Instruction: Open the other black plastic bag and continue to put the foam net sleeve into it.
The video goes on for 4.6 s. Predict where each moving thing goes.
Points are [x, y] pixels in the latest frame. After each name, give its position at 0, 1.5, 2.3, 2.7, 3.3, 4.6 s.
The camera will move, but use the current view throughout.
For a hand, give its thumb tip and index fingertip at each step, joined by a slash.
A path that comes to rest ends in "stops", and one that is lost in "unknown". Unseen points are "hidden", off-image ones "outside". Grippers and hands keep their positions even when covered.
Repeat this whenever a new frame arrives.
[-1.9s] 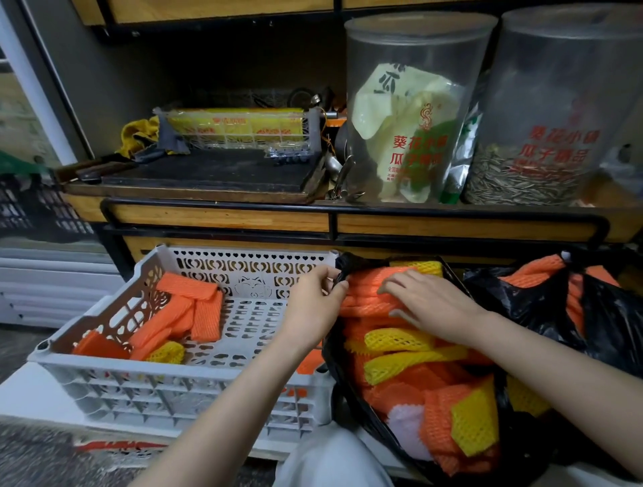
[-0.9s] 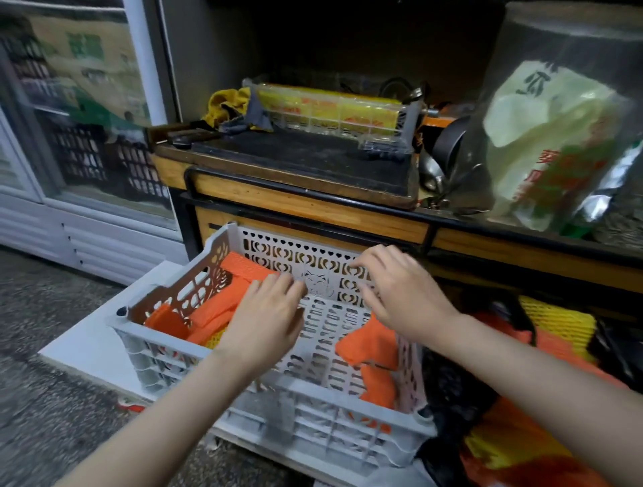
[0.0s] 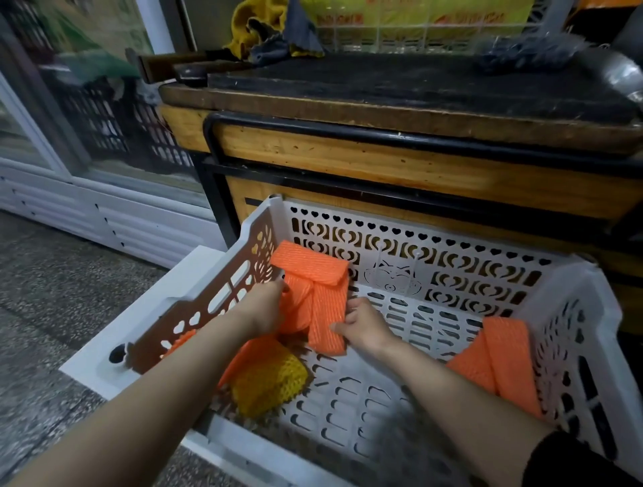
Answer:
stack of orange foam sleeves: [306, 271] [278, 319] [259, 299] [261, 292] [269, 290] outside
orange foam net sleeve: hidden [359, 407] [355, 348] [352, 308] [354, 308] hidden
left hand: [284, 306]/[287, 283] [296, 318]/[297, 327] [266, 289]/[246, 283] [267, 282]/[251, 279] [278, 277]/[260, 276] outside
right hand: [329, 325]/[337, 314] [309, 339]/[301, 318] [361, 364]/[360, 325] [357, 303]/[358, 291] [352, 323]/[358, 301] outside

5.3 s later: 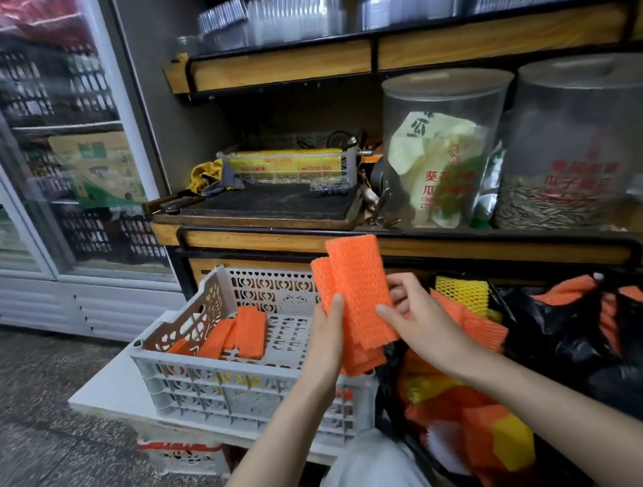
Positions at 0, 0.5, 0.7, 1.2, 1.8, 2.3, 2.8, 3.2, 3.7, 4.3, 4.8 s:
black plastic bag of foam sleeves: [457, 387] [457, 387] [477, 403] [475, 381] [477, 379] [476, 377] [479, 391] [493, 405] stops
stack of orange foam sleeves: [345, 309] [405, 300] [445, 301] [524, 312] [561, 363] [570, 375] [589, 404] [590, 431] hidden hidden hidden
orange foam net sleeve: [362, 291] [422, 297] [462, 298] [549, 321] [573, 354] [579, 371] [602, 403] [618, 443] hidden hidden hidden
orange foam net sleeve: [251, 332] [251, 332] [251, 332] [251, 332] [251, 332] [251, 332] [251, 332] [251, 332] [252, 333] [253, 334] [270, 318]
orange foam net sleeve: [333, 350] [333, 350] [333, 350] [333, 350] [333, 350] [333, 350] [333, 350] [333, 350] [333, 350] [330, 353] [317, 323]
left hand: [347, 289]/[350, 289] [421, 304]/[389, 289] [457, 305]/[424, 292] [512, 325]/[483, 286] [568, 363]/[543, 335] [552, 367]/[546, 335] [580, 412]/[565, 365] [500, 379]/[504, 360] [286, 304]/[283, 292] [254, 326]/[246, 309] [270, 311]/[269, 308]
right hand: [374, 301]/[375, 281] [480, 349]/[508, 296] [523, 401]/[548, 347] [603, 338]/[588, 341] [611, 320]/[597, 317] [620, 306]/[607, 301] [610, 354]/outside [562, 313]/[578, 305] [339, 288]/[338, 278] [331, 357]/[316, 343] [309, 319]/[310, 312]

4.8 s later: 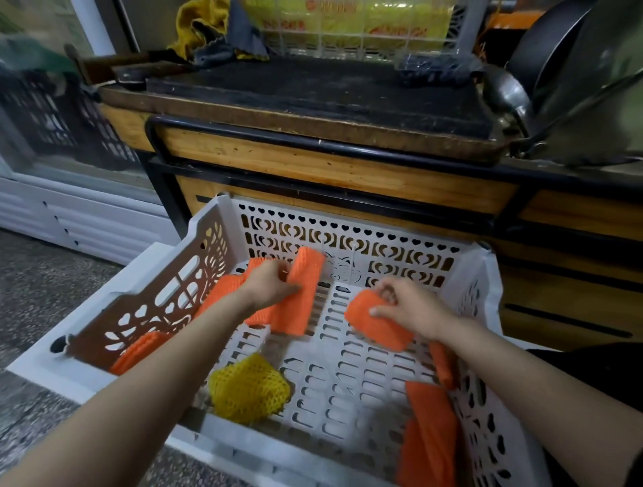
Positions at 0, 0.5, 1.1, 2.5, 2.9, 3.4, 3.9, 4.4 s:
orange foam net sleeve: [298, 291] [372, 281] [509, 288] [589, 306] [580, 302] [603, 311] outside hidden
orange foam net sleeve: [379, 319] [388, 283] [535, 292] [619, 315] [602, 307] [635, 319] outside hidden
creased orange foam net sleeve: [435, 422] [435, 422] [435, 422] [508, 268] [509, 270] [512, 269] [553, 272] outside
orange foam net sleeve: [412, 457] [412, 457] [412, 457] [412, 457] [420, 455] [426, 365] [607, 381] hidden
orange foam net sleeve: [442, 362] [442, 362] [429, 344] [372, 294] stops
left hand: [300, 282]/[298, 275] [392, 275]/[370, 241] [464, 386]/[434, 371] [502, 358]/[501, 326] [432, 444]/[411, 420] [431, 344]/[424, 338] outside unknown
right hand: [364, 307]/[366, 294] [390, 247]/[401, 243] [519, 271]/[511, 257] [555, 286]/[563, 293] [550, 285]/[553, 281] [570, 290]/[581, 287] outside unknown

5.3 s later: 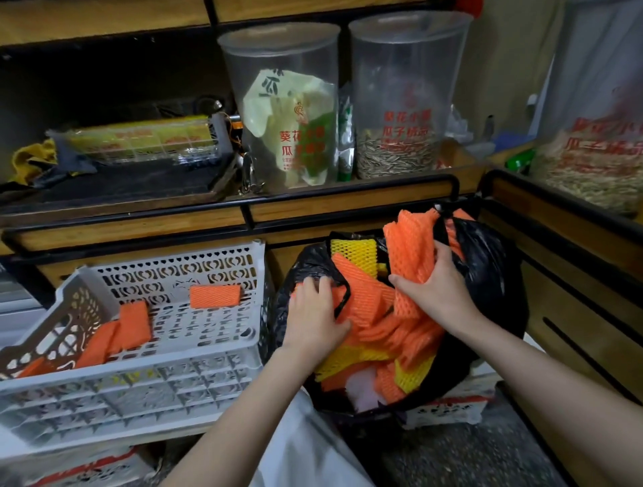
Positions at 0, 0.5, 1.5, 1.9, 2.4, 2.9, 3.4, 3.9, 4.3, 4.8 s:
black plastic bag of foam sleeves: [367, 336] [356, 331] [351, 309] [357, 304] [385, 300] [385, 300] hidden hidden hidden hidden
orange foam net sleeve: [414, 261] [337, 272] [328, 246] [306, 249] [307, 240] hidden hidden hidden hidden hidden
orange foam net sleeve: [419, 261] [339, 270] [333, 241] [311, 245] [310, 235] hidden hidden hidden hidden hidden
creased orange foam net sleeve: [404, 263] [328, 277] [316, 254] [298, 258] hidden hidden hidden hidden hidden hidden
orange foam net sleeve: [397, 266] [318, 284] [302, 267] [302, 267] hidden hidden hidden hidden hidden hidden
orange foam net sleeve: [215, 295] [215, 295] [215, 295] [215, 295] [215, 295] [198, 294] [206, 305] [150, 265] [82, 292] [32, 309]
orange foam net sleeve: [135, 324] [135, 324] [135, 324] [135, 324] [136, 324] [137, 324] [150, 326] [135, 286] [63, 295] [9, 311]
left hand: [349, 312]/[331, 280] [284, 209]/[293, 214] [271, 231]/[271, 225] [257, 248]/[263, 230] [132, 299]/[133, 282] [135, 316]/[130, 299] [141, 326]/[130, 302] [129, 280]/[126, 278] [78, 288]/[76, 283] [35, 314]/[25, 312]
right hand: [388, 274]/[426, 236] [333, 296]/[341, 250] [352, 254]/[347, 231] [329, 254]/[318, 233] [197, 264]/[184, 249] [210, 294]/[202, 282] [215, 306]/[215, 293] [154, 259]/[154, 264] [89, 290]/[86, 294] [117, 350]/[128, 341]

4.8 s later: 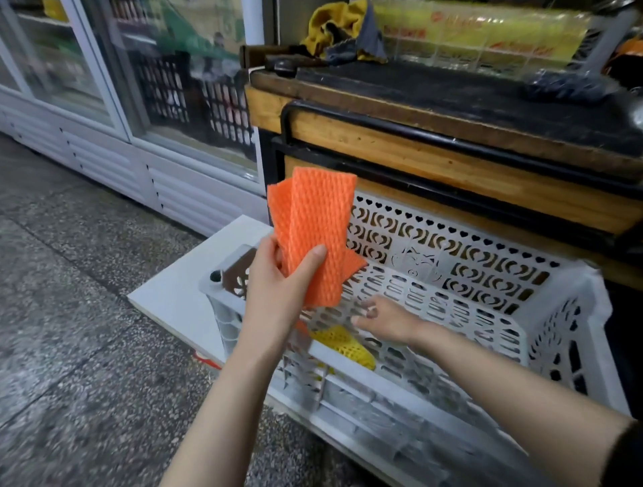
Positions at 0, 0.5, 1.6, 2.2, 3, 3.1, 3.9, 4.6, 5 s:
orange foam net sleeve: [320, 236] [295, 255] [247, 276] [201, 189] [248, 191] [266, 190] [221, 138] [245, 139] [279, 131]
orange foam net sleeve: [282, 216] [263, 238] [219, 242] [189, 223] [233, 225] [248, 225] [205, 167] [230, 166] [255, 165]
yellow foam net sleeve: [344, 346] [343, 339] [276, 242] [242, 226] [279, 230] [283, 233] [227, 178] [251, 177] [279, 179]
orange foam net sleeve: [281, 302] [281, 302] [281, 302] [281, 302] [345, 220] [323, 226] [264, 182] [281, 184] [309, 192]
pair of orange foam sleeves: [351, 263] [351, 263] [351, 263] [351, 263] [351, 263] [346, 264] [315, 275] [325, 267] [383, 253]
left hand: [322, 246]/[304, 231] [295, 265]/[281, 252] [230, 242]/[265, 241] [242, 246]/[228, 233] [284, 235]/[255, 228] [296, 240]/[269, 231] [262, 190]/[232, 179] [283, 196]/[249, 180] [306, 203]/[261, 172]
right hand: [348, 318]/[353, 305] [350, 346]/[368, 339] [286, 262]/[299, 249] [316, 330]/[329, 306] [357, 230]/[342, 220] [340, 240]/[328, 226] [333, 267]/[332, 281] [319, 276]/[321, 273] [379, 265]/[382, 254]

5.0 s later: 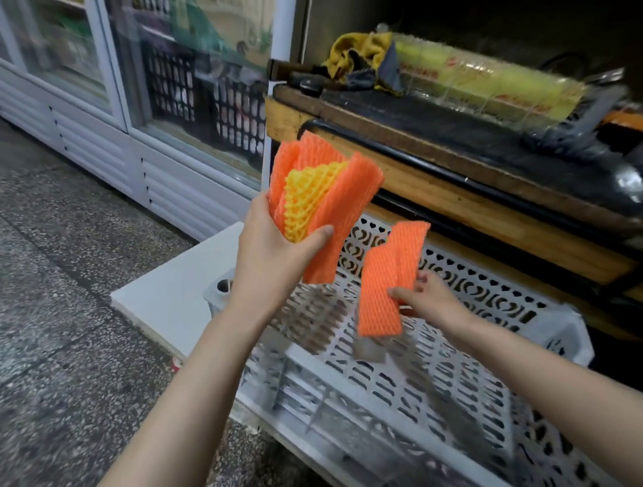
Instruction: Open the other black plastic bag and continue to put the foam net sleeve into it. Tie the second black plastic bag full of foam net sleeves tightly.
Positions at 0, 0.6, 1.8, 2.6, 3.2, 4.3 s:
orange foam net sleeve: [318, 151] [460, 89] outside hidden hidden hidden
orange foam net sleeve: [282, 179] [398, 120] outside hidden hidden hidden
yellow foam net sleeve: [306, 196] [502, 160] hidden outside outside hidden
orange foam net sleeve: [342, 214] [553, 218] outside outside hidden hidden
pair of orange foam sleeves: [392, 278] outside outside outside outside outside
left hand: [331, 222]/[287, 186] [474, 211]/[390, 143] outside outside outside outside
right hand: [386, 290]/[391, 279] [609, 234]/[620, 211] outside outside outside outside

